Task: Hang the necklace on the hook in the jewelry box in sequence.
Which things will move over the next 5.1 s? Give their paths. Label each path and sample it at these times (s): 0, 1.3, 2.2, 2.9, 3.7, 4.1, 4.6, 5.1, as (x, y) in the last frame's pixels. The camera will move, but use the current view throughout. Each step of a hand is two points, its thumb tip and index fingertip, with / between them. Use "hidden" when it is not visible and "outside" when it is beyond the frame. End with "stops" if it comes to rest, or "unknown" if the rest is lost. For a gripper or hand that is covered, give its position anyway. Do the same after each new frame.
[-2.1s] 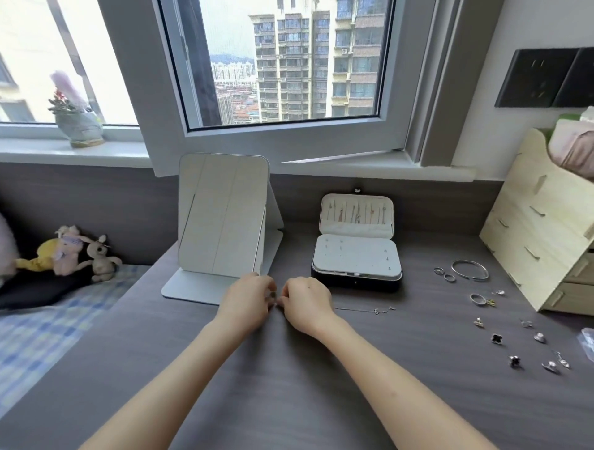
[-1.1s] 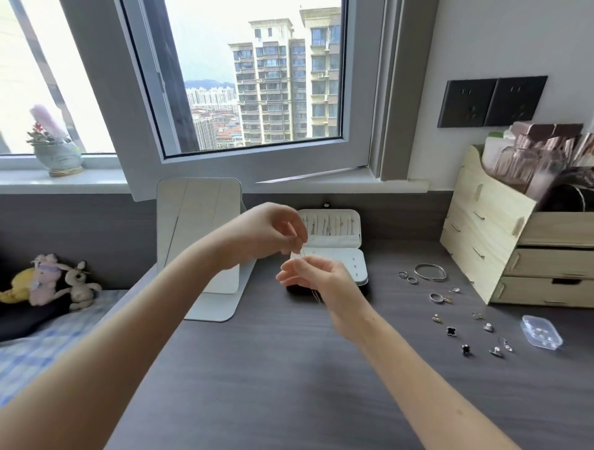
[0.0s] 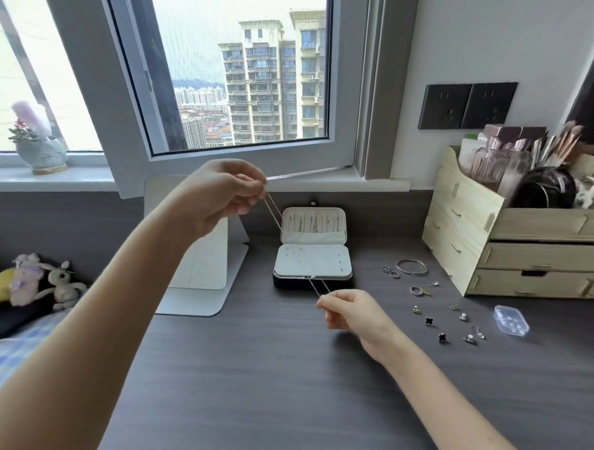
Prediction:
thin chain necklace: (295, 251) (329, 187) (336, 191) (336, 192) (335, 196) (333, 197) (335, 213) (336, 221)
left hand: (262, 191)/(268, 188) (295, 229)/(306, 222) (325, 242)/(324, 242) stops
right hand: (317, 301)/(317, 308) (315, 126)/(318, 136) (326, 138)/(329, 145) (328, 140)/(331, 148) (329, 169)/(329, 173) (326, 166)/(328, 170) (327, 193)/(329, 196) (341, 216)/(345, 214)

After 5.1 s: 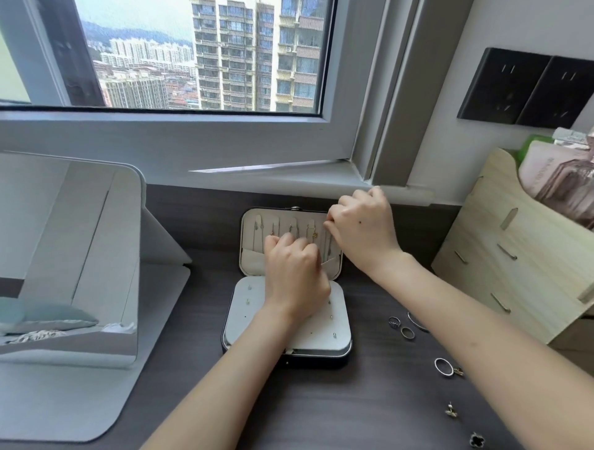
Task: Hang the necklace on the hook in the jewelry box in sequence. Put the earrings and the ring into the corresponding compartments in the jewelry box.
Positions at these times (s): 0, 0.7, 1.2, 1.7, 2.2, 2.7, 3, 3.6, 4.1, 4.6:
black jewelry box with white lining: (289, 297) (289, 297) (289, 297) (289, 297) (289, 297) (289, 297) (289, 297) (289, 297) (301, 329) (339, 441)
left hand: (309, 273)/(309, 273) (310, 273)/(310, 273) (310, 271)/(311, 273) (310, 271)/(311, 271) (311, 269)/(312, 271) (311, 269)/(312, 272) (309, 271)/(310, 271) (308, 262)/(310, 260) (242, 370)/(268, 324) (298, 447)/(293, 410)
right hand: (334, 237)/(341, 236) (335, 225)/(346, 219) (324, 243)/(350, 231) (339, 268)/(330, 243) (336, 264)/(330, 241) (332, 245)/(332, 239) (333, 233)/(326, 248) (334, 241)/(323, 234) (343, 272)/(348, 279) (376, 337)/(395, 352)

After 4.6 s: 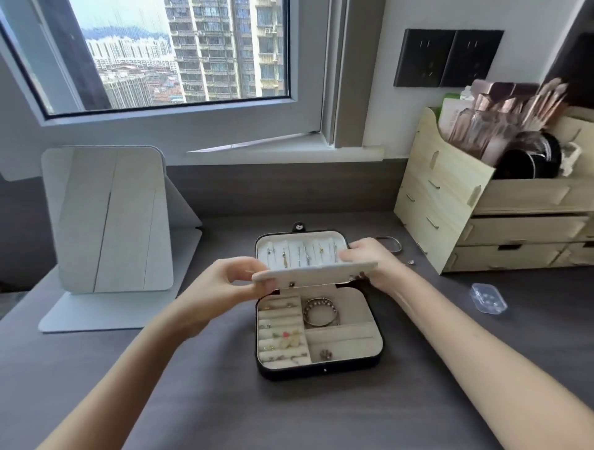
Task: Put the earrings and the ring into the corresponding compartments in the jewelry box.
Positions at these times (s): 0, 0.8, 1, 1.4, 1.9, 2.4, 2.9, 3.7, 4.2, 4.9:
silver bangle: (388, 245) (377, 244) (373, 243) (321, 309) (326, 301) (321, 311) stops
large silver ring: (393, 273) (393, 273) (393, 273) (393, 273) (393, 273) (392, 272) (281, 294) (264, 315) (265, 314) hidden
small silver ring: (369, 255) (369, 255) (369, 255) (369, 255) (369, 255) (369, 255) (369, 255) (369, 255) (367, 255) (280, 308)
left hand: (279, 289)/(279, 284) (268, 257)/(257, 248) (273, 272)/(273, 261) (307, 293)/(314, 294) (332, 324)/(325, 322) (317, 304)/(319, 307) (250, 287)/(258, 280) (251, 292)/(261, 285) (256, 291)/(262, 284) (271, 311)/(272, 291)
right hand: (342, 257)/(352, 260) (388, 245)/(382, 242) (383, 241)/(379, 239) (337, 314)/(339, 321) (351, 319)/(323, 324) (391, 267)/(391, 267) (280, 286)/(283, 293) (255, 306)/(258, 307) (364, 254)/(367, 253) (279, 303)/(285, 312)

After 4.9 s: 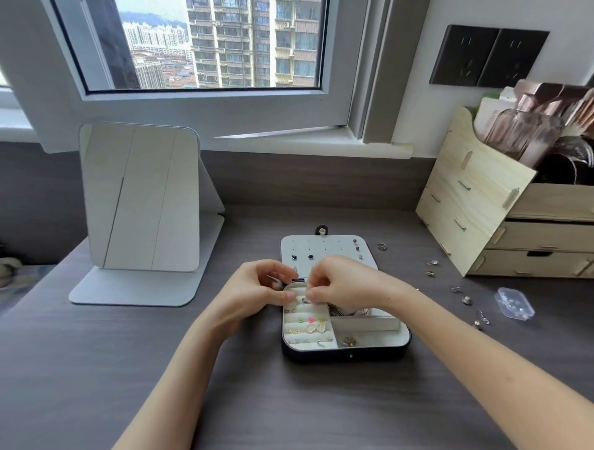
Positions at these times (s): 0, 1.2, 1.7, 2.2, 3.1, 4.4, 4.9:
small silver ring: (381, 247) (383, 246) (366, 234) (309, 287) (295, 288) (304, 292) (303, 291)
left hand: (297, 299)/(299, 279) (309, 297)/(305, 285) (309, 297)/(304, 285) (300, 292)/(303, 277) (293, 291)/(297, 283) (307, 290)/(307, 284) (302, 270)/(299, 270)
right hand: (305, 291)/(310, 300) (391, 240)/(387, 237) (369, 231)/(366, 238) (309, 280)/(312, 292) (294, 284)/(296, 288) (321, 274)/(316, 277) (446, 325)/(443, 319)

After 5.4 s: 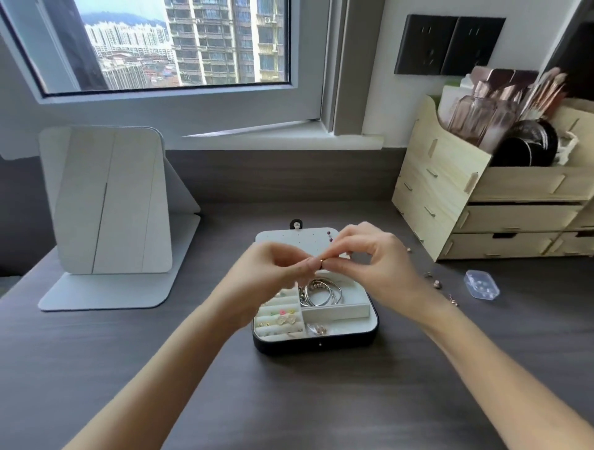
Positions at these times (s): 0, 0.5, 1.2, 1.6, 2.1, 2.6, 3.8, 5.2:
black clover stud earring: (321, 264) (291, 241) (294, 279) (285, 227) (267, 232) (265, 235) (265, 235) (261, 270)
left hand: (323, 260)/(321, 278) (292, 242)/(297, 251) (277, 274)/(279, 278) (265, 231)/(262, 235) (253, 226)/(254, 227) (256, 230)/(255, 233) (256, 228)/(256, 231) (274, 253)/(275, 257)
right hand: (317, 264)/(311, 260) (290, 240)/(292, 236) (297, 264)/(299, 269) (285, 229)/(285, 232) (268, 233)/(268, 232) (261, 229)/(270, 226) (297, 219)/(301, 229) (271, 259)/(294, 259)

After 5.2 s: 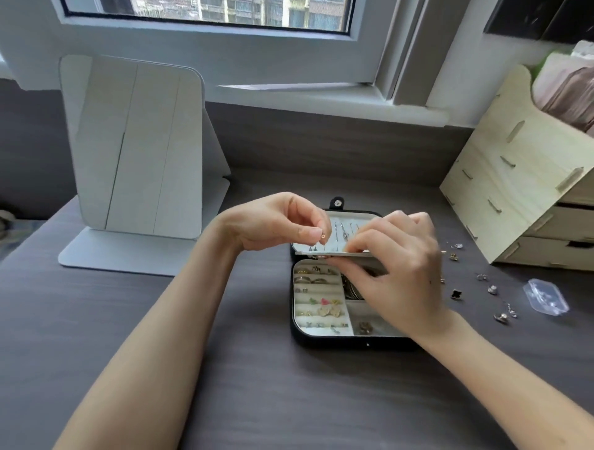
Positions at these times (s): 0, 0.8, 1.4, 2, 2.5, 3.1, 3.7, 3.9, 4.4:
black jewelry box with white lining: (345, 288) (346, 291) (347, 291) (346, 290) (346, 290) (348, 289) (356, 285) stops
black clover stud earring: (316, 257) (317, 261) (317, 259) (319, 258) (320, 257) hidden hidden hidden (322, 213)
black clover stud earring: (457, 294) (457, 294) (457, 294) (457, 294) (457, 294) (457, 294) (457, 294) (452, 293) (368, 217)
left hand: (330, 238)/(328, 242) (330, 248)/(331, 251) (327, 248)/(328, 247) (331, 235)/(335, 239) (328, 242)/(332, 247) (344, 256)/(351, 242) (327, 226)/(329, 218) (326, 228)/(330, 221) (336, 210)/(363, 214)
right hand: (325, 245)/(350, 248) (328, 246)/(351, 250) (330, 244)/(352, 249) (326, 241)/(351, 245) (327, 241)/(352, 245) (325, 238)/(350, 238) (464, 290)/(464, 286) (449, 286)/(453, 284) (367, 221)/(366, 208)

